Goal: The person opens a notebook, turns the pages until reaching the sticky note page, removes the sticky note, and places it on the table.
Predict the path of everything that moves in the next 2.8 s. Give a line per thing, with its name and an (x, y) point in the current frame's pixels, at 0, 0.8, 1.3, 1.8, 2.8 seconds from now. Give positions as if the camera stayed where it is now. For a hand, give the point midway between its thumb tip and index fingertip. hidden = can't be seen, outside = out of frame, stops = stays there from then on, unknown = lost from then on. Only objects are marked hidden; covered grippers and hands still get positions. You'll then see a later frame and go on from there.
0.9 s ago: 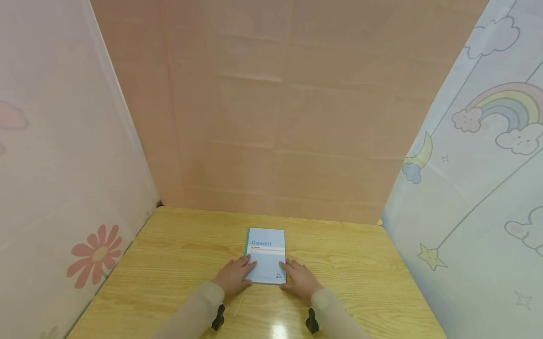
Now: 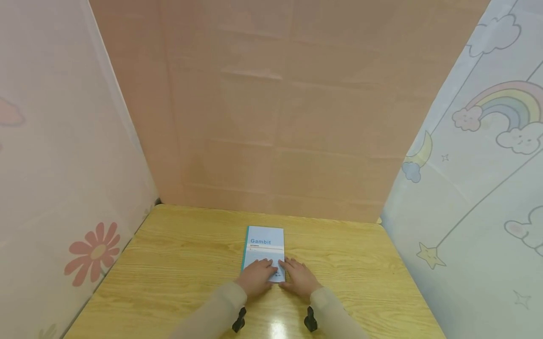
left hand: (279, 281) (278, 283) (279, 283) (278, 276) (258, 257)

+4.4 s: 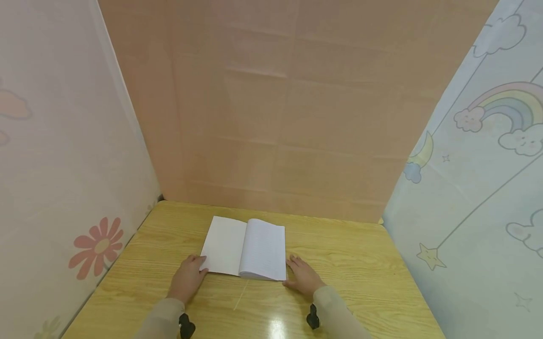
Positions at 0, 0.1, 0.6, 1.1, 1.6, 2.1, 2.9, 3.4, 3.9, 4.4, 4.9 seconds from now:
left hand: (207, 268) (207, 269) (207, 271) (220, 249) (267, 257) (274, 275) (273, 276) (271, 267) (263, 257) (231, 247) (211, 256)

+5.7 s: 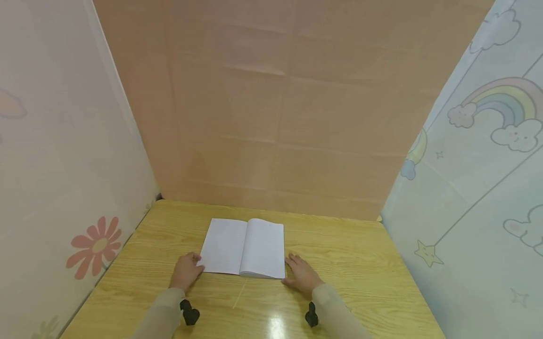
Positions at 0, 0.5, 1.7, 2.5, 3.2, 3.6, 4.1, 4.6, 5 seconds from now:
left hand: (202, 267) (203, 263) (275, 268) (274, 279) (273, 268) (271, 265) (265, 260) (244, 248) (225, 249)

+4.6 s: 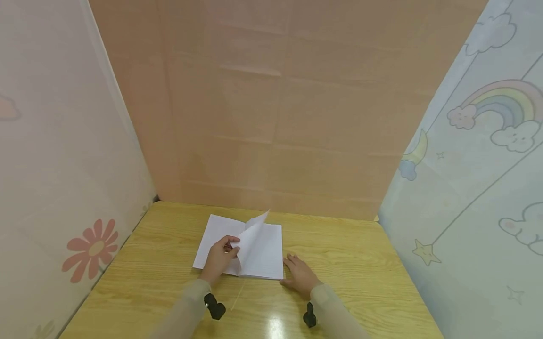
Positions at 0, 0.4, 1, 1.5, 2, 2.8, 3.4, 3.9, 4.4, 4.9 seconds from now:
left hand: (242, 248) (224, 250) (205, 262) (201, 271) (201, 273) (249, 257) (271, 274) (272, 278) stops

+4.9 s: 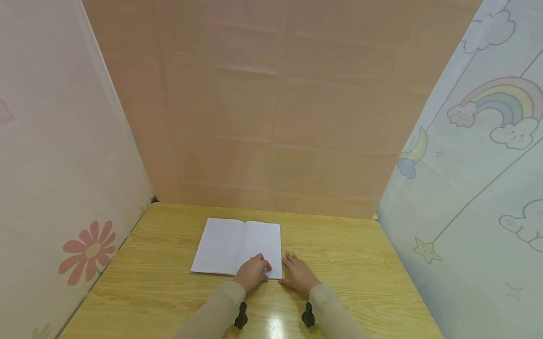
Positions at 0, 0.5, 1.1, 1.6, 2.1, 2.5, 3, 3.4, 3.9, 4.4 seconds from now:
left hand: (273, 280) (272, 277) (271, 276) (270, 276) (269, 259) (263, 253) (241, 244) (221, 245) (204, 256) (198, 269)

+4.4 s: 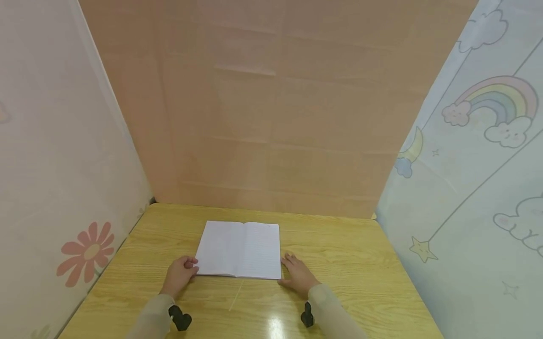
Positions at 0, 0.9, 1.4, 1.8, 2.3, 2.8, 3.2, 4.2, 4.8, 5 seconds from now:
left hand: (198, 270) (204, 262) (244, 251) (266, 258) (272, 278) (271, 281) (270, 277) (268, 270) (264, 262) (261, 259)

